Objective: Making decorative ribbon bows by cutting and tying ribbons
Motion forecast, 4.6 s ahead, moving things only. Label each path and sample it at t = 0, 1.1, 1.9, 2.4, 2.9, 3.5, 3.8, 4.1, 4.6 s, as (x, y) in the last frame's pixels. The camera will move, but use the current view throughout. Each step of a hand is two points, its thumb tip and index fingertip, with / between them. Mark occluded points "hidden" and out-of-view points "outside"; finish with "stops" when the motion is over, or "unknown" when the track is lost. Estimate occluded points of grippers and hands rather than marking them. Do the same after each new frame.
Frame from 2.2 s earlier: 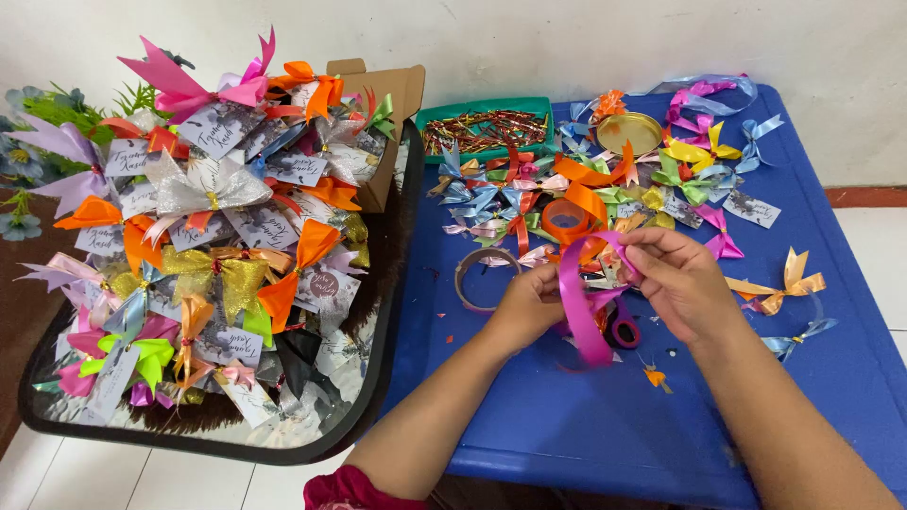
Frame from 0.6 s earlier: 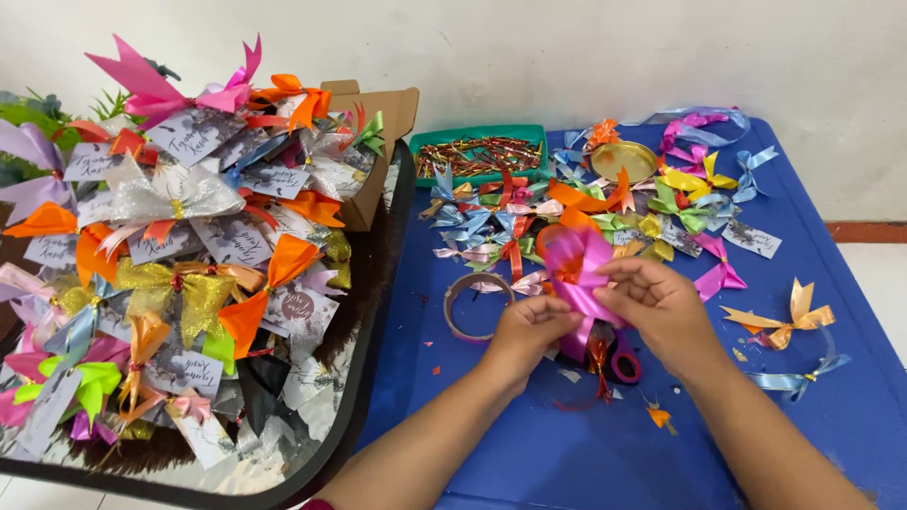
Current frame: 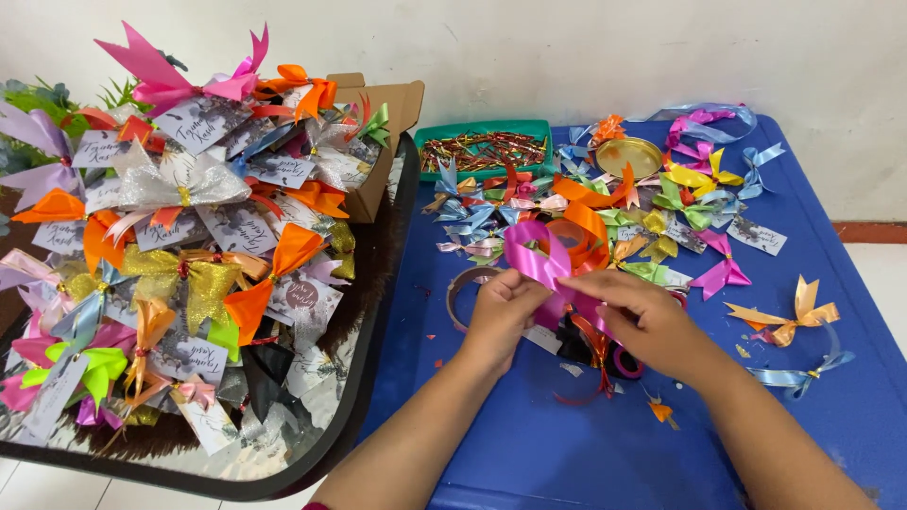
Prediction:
magenta satin ribbon strip: (546, 269) (601, 319) (581, 320) (582, 327) (582, 304) (582, 300) (591, 303) (569, 276) (585, 280)
left hand: (550, 291)/(546, 289) (587, 329)/(583, 316) (582, 335)/(585, 305) (585, 341)/(591, 305) (570, 299)/(562, 280) (573, 300)/(561, 278) (584, 316)/(574, 293) (567, 298)/(555, 289) (577, 297)/(574, 286)
right hand: (597, 307)/(561, 277) (641, 259)/(629, 249) (590, 334)/(583, 297) (590, 345)/(595, 331) (606, 313)/(602, 287) (613, 289)/(610, 301) (641, 251)/(624, 266) (584, 296)/(584, 280) (589, 289)/(592, 286)

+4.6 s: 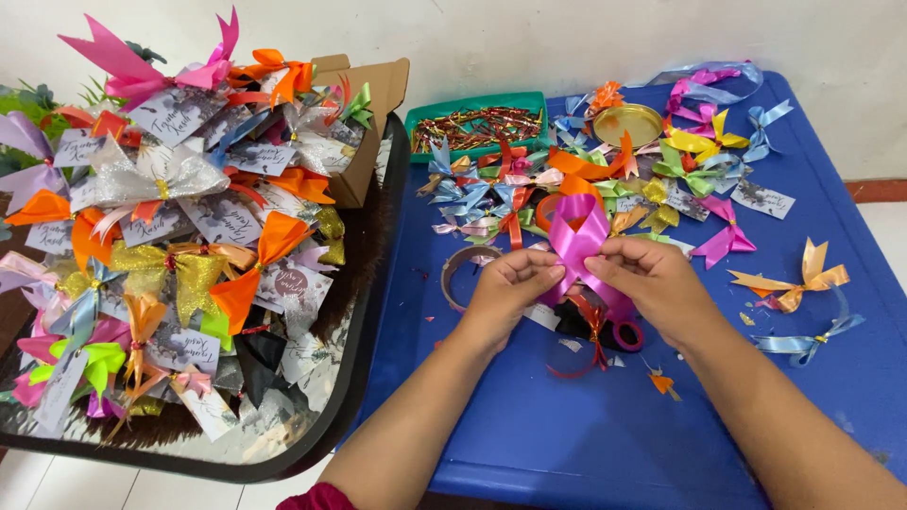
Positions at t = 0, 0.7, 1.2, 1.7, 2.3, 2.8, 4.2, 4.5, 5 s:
magenta satin ribbon strip: (578, 254) (591, 299) (571, 288) (571, 290) (568, 280) (566, 257) (517, 220) (515, 220) (523, 216)
purple-handled scissors: (625, 329) (625, 329) (625, 329) (625, 329) (625, 329) (625, 329) (647, 313) (656, 295) (598, 244)
left hand: (570, 271)/(568, 260) (575, 293)/(571, 289) (579, 292)/(578, 283) (579, 298)/(584, 279) (568, 282)/(566, 271) (547, 256)/(546, 249) (491, 227)/(490, 223) stops
right hand: (581, 262)/(585, 259) (629, 226)/(600, 244) (575, 285)/(577, 275) (579, 281)/(576, 277) (583, 281)/(575, 267) (607, 268)/(597, 241) (660, 334)/(646, 286) (678, 306)/(656, 279) (604, 272)/(572, 248)

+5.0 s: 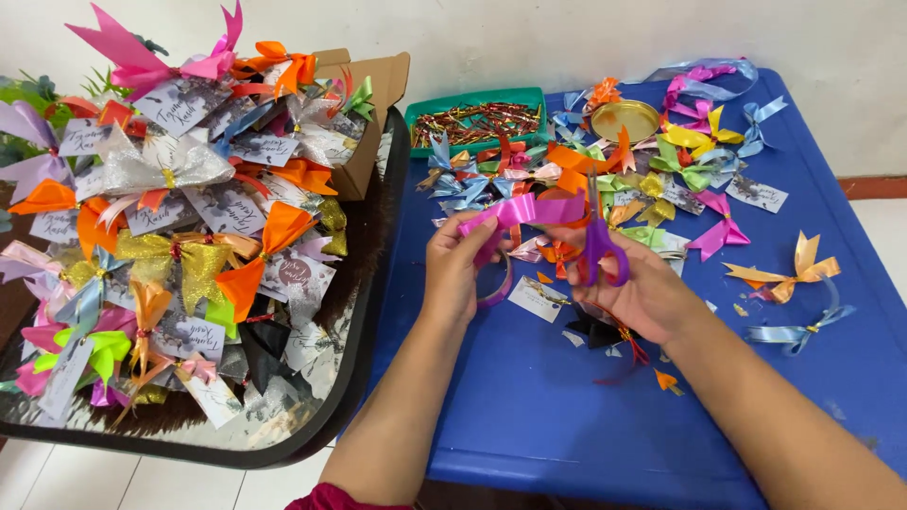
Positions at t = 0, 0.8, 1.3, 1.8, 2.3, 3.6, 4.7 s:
magenta satin ribbon strip: (522, 210) (543, 266) (513, 237) (504, 245) (521, 245) (522, 243) (485, 265)
purple-handled scissors: (597, 234) (581, 245) (591, 234) (560, 268) (572, 268) (565, 271) (624, 218)
left hand: (496, 220)/(493, 215) (550, 267)/(543, 247) (518, 239)/(522, 240) (512, 232)/(517, 236) (524, 252)/(530, 252) (518, 251)/(525, 248) (484, 212)/(499, 207)
right hand: (601, 265)/(569, 242) (592, 294)/(573, 251) (587, 270)/(571, 237) (571, 298)/(557, 248) (588, 302)/(561, 272) (583, 302)/(559, 274) (634, 242)/(641, 207)

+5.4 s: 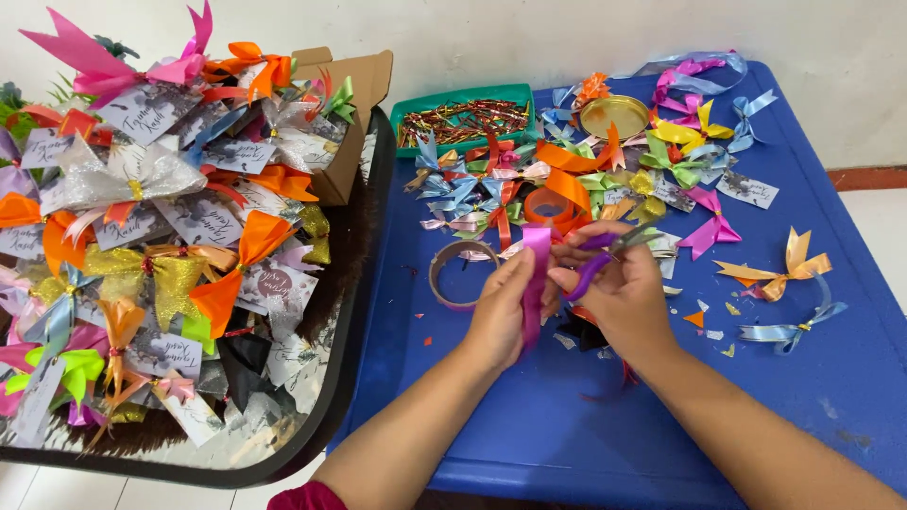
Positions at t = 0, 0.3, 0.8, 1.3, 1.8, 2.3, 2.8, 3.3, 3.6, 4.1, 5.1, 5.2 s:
magenta satin ribbon strip: (536, 278) (551, 290) (555, 267) (560, 282) (556, 274) (556, 304) (553, 304) (549, 305) (548, 313) (565, 309) (557, 268) (557, 268)
purple-handled scissors: (607, 252) (609, 250) (586, 269) (589, 274) (587, 272) (577, 277) (574, 280) (579, 283) (573, 288) (589, 281) (616, 258) (624, 259)
left hand: (531, 252)/(555, 266) (550, 265)/(567, 263) (560, 277)/(565, 258) (549, 265)/(557, 268) (552, 266)/(553, 261) (561, 268)/(565, 261) (542, 268)/(559, 267) (544, 266)/(558, 268) (550, 265)/(567, 273) (551, 272)/(574, 258) (547, 267)/(569, 277) (549, 268)/(571, 280)
right hand: (552, 273)/(581, 231) (565, 262)/(595, 226) (567, 265)/(592, 228) (569, 265)/(592, 231) (568, 262)/(595, 233) (565, 262)/(574, 244) (563, 267)/(567, 246) (567, 264)/(576, 252) (560, 268)/(566, 260) (568, 271)/(581, 250) (578, 259)/(608, 230) (574, 261)/(604, 229)

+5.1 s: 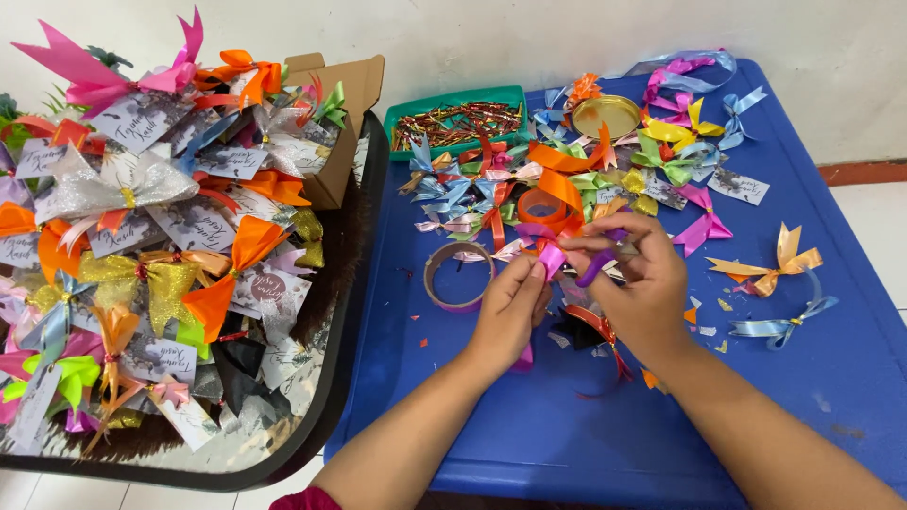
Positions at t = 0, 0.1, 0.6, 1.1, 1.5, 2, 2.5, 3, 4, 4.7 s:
magenta satin ribbon strip: (548, 266) (549, 266) (549, 272) (557, 284) (557, 282) (539, 258) (516, 253) (516, 253) (512, 250) (505, 257)
purple-handled scissors: (605, 255) (613, 255) (615, 257) (608, 258) (615, 252) (593, 262) (549, 282) (544, 287) (540, 284) (556, 267)
left hand: (539, 265)/(561, 274) (541, 266)/(564, 278) (546, 270)/(564, 282) (553, 272)/(567, 299) (558, 282)/(570, 299) (538, 266)/(555, 279) (516, 255)/(532, 271) (516, 252)/(529, 287) (513, 250)/(525, 288) (507, 251)/(527, 274)
right hand: (568, 256)/(597, 227) (564, 259)/(593, 226) (573, 276)/(593, 240) (564, 277)/(586, 241) (573, 270)/(601, 232) (566, 293)/(571, 233) (541, 320)/(524, 289) (536, 323)/(513, 281) (533, 321)/(512, 282) (545, 303)/(538, 274)

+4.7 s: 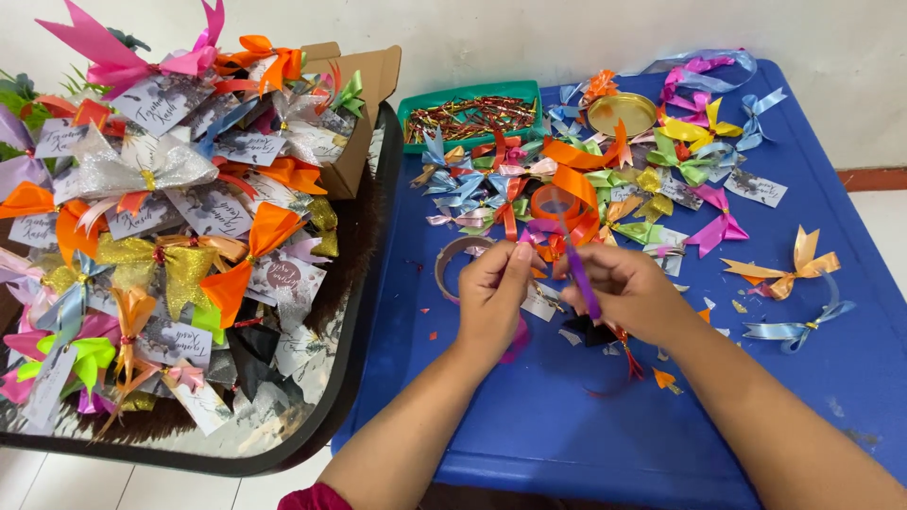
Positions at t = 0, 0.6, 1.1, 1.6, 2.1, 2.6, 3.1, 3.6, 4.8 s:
magenta satin ribbon strip: (524, 251) (541, 251) (566, 260) (639, 209) (614, 198) (579, 267) (586, 261) (596, 271) (592, 267)
purple-handled scissors: (574, 262) (605, 248) (632, 226) (814, 162) (832, 173) (598, 263) (605, 261) (594, 271) (607, 274)
left hand: (527, 245)/(546, 268) (541, 250)/(552, 264) (574, 271)/(576, 277) (541, 251)/(551, 254) (491, 222)/(495, 216) (568, 273)/(552, 256) (554, 258)/(554, 239) (560, 262)/(557, 249) (563, 265)/(564, 262)
right hand: (561, 298)/(555, 269) (567, 271)/(576, 232) (583, 254)/(605, 225) (746, 165)/(784, 158) (784, 168)/(814, 169) (565, 266)/(581, 234) (577, 257)/(596, 240) (567, 262)/(583, 251) (572, 251)/(590, 243)

